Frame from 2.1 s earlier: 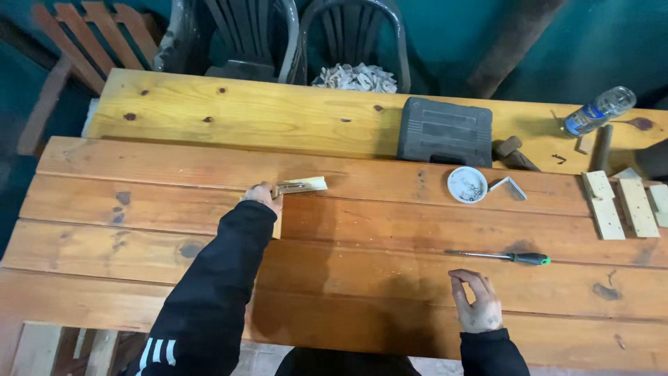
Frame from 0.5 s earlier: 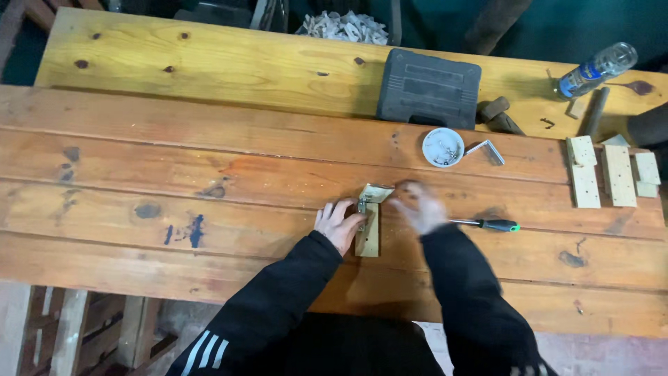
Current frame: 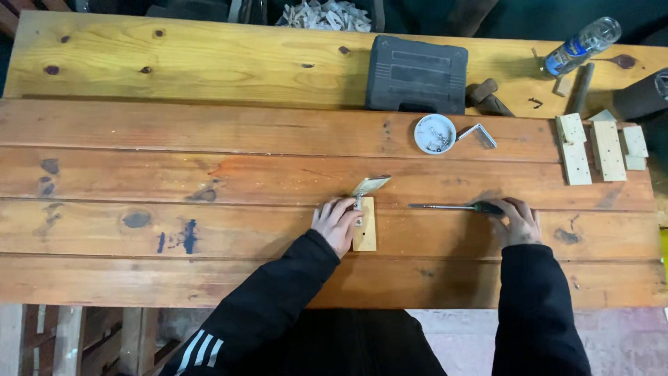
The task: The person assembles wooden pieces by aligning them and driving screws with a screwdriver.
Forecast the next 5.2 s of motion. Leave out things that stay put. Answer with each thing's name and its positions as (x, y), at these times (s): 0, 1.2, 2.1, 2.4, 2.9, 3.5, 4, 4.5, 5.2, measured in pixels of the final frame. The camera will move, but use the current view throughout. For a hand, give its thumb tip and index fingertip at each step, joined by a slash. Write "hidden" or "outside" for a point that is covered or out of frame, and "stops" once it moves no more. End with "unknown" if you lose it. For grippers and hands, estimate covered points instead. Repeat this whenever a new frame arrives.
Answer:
screwdriver with black and green handle: (472, 207) (392, 218) (368, 224) (366, 224) (388, 212) (376, 196) (371, 196) (359, 209) (354, 222)
right hand: (493, 219)/(496, 198) (421, 211)/(425, 206) (401, 228)/(389, 212) (396, 231)/(384, 221) (422, 210)/(420, 187) (395, 180)/(412, 169) (388, 177)/(408, 166) (379, 185)/(403, 177) (385, 182)/(401, 175)

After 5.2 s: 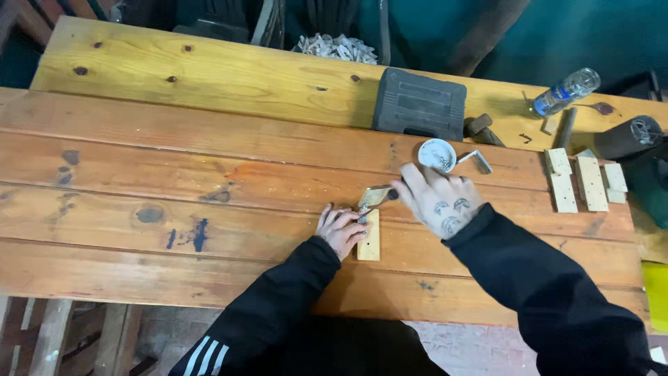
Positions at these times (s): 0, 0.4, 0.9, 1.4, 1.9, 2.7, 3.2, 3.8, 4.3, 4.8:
screwdriver with black and green handle: (392, 194) (398, 195) (461, 201) (474, 220) (448, 222) stops
left hand: (368, 235)/(367, 228) (369, 234)/(367, 228) (369, 235)/(368, 227) (370, 233)/(366, 226) (366, 235)/(357, 204) (367, 235)/(357, 201) (366, 237)/(356, 200) (367, 233)/(358, 203) (366, 233)/(363, 222) (367, 231)/(366, 221)
right hand: (401, 184)/(415, 179) (403, 189)/(395, 180) (459, 202)/(456, 192) (469, 224)/(467, 215) (386, 227)/(388, 223) (437, 169)/(442, 165) (367, 217)/(375, 217) (381, 216)/(381, 209) (435, 149)/(439, 148) (356, 200)/(358, 197)

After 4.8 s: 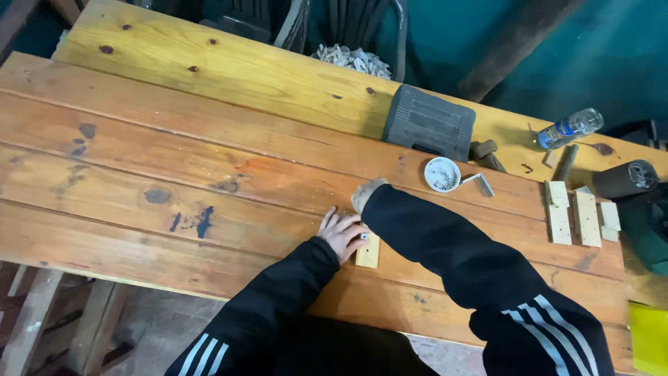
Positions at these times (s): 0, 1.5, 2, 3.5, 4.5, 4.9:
tan wooden block with holes: (368, 249) (271, 197) (272, 204) stops
screwdriver with black and green handle: (452, 238) (452, 238) (452, 238) (421, 227) (405, 222) (396, 221)
left hand: (368, 240)/(367, 230) (308, 224)/(307, 215) (364, 250)/(366, 233) (373, 263)/(373, 232) stops
right hand: (360, 208)/(361, 206) (361, 221)/(366, 218) (362, 224)/(377, 222) (434, 223)/(441, 217) (409, 214)/(421, 207) (406, 228)/(389, 217)

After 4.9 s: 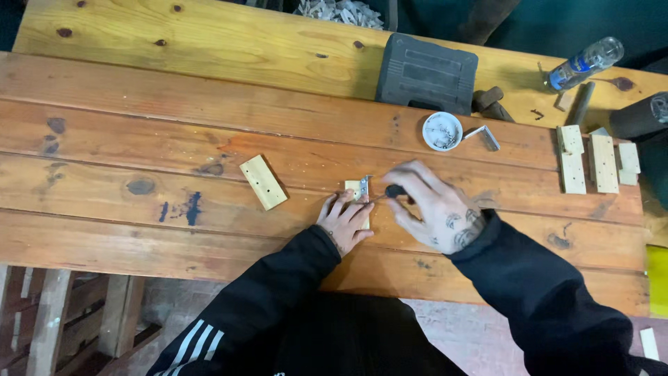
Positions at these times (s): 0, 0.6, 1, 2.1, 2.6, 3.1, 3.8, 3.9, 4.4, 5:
screwdriver with black and green handle: (392, 192) (398, 188) (395, 193) (390, 175) (383, 172) (381, 179) (408, 170) (419, 168) (465, 197) (453, 202)
left hand: (376, 233)/(373, 203) (376, 232)/(374, 203) (375, 230)/(374, 203) (378, 233)/(371, 196) (372, 220)/(370, 200) (373, 219)/(371, 196) stops
right hand: (404, 198)/(385, 187) (397, 188)/(398, 164) (398, 203)/(398, 177) (383, 171)/(400, 161) (381, 174)/(393, 150) (389, 171)/(393, 165) (420, 170)/(413, 162) (433, 174)/(425, 164) (466, 200)/(469, 190) (457, 208)/(457, 197)

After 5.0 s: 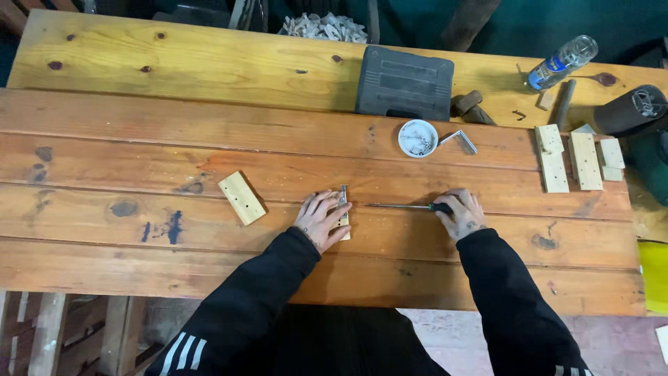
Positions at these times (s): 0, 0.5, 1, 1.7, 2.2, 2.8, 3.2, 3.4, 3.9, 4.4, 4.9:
pale wooden block with holes: (342, 217) (341, 221) (335, 228) (338, 228) (344, 232) (342, 228) (340, 227) (340, 223) (343, 225) (340, 215) (338, 214)
metal L-bracket: (343, 196) (341, 201) (342, 197) (340, 198) (343, 193) (342, 199) (342, 204) (343, 199) (347, 200) (448, 161) (444, 140)
left hand: (352, 225)/(352, 205) (346, 220)/(340, 206) (339, 213)/(336, 208) (336, 212)/(338, 200) (342, 220)/(336, 194) (344, 218)/(336, 188) (341, 220)/(339, 197) (345, 214)/(344, 205) (343, 211)/(346, 203) (342, 211)/(341, 197) (342, 211)/(337, 198)
right hand: (437, 213)/(436, 201) (383, 214)/(383, 208) (345, 217)/(350, 214) (348, 218)/(351, 213) (343, 202)/(351, 197) (343, 200)/(342, 200) (365, 203)/(363, 200) (411, 167)/(415, 160) (344, 187)/(346, 180) (453, 165)/(465, 161) (448, 140)/(450, 134)

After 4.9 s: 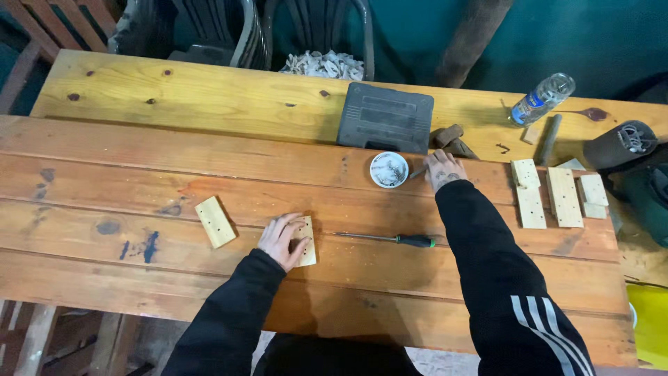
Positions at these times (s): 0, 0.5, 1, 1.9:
pale wooden block with holes: (304, 241) (303, 241) (276, 225) (285, 234)
left hand: (308, 239)/(304, 225) (306, 238)/(304, 229) (196, 281)/(191, 283) (215, 284)/(211, 284)
right hand: (426, 172)/(428, 166) (344, 251)/(345, 240) (271, 238)/(277, 219) (276, 252)/(289, 243)

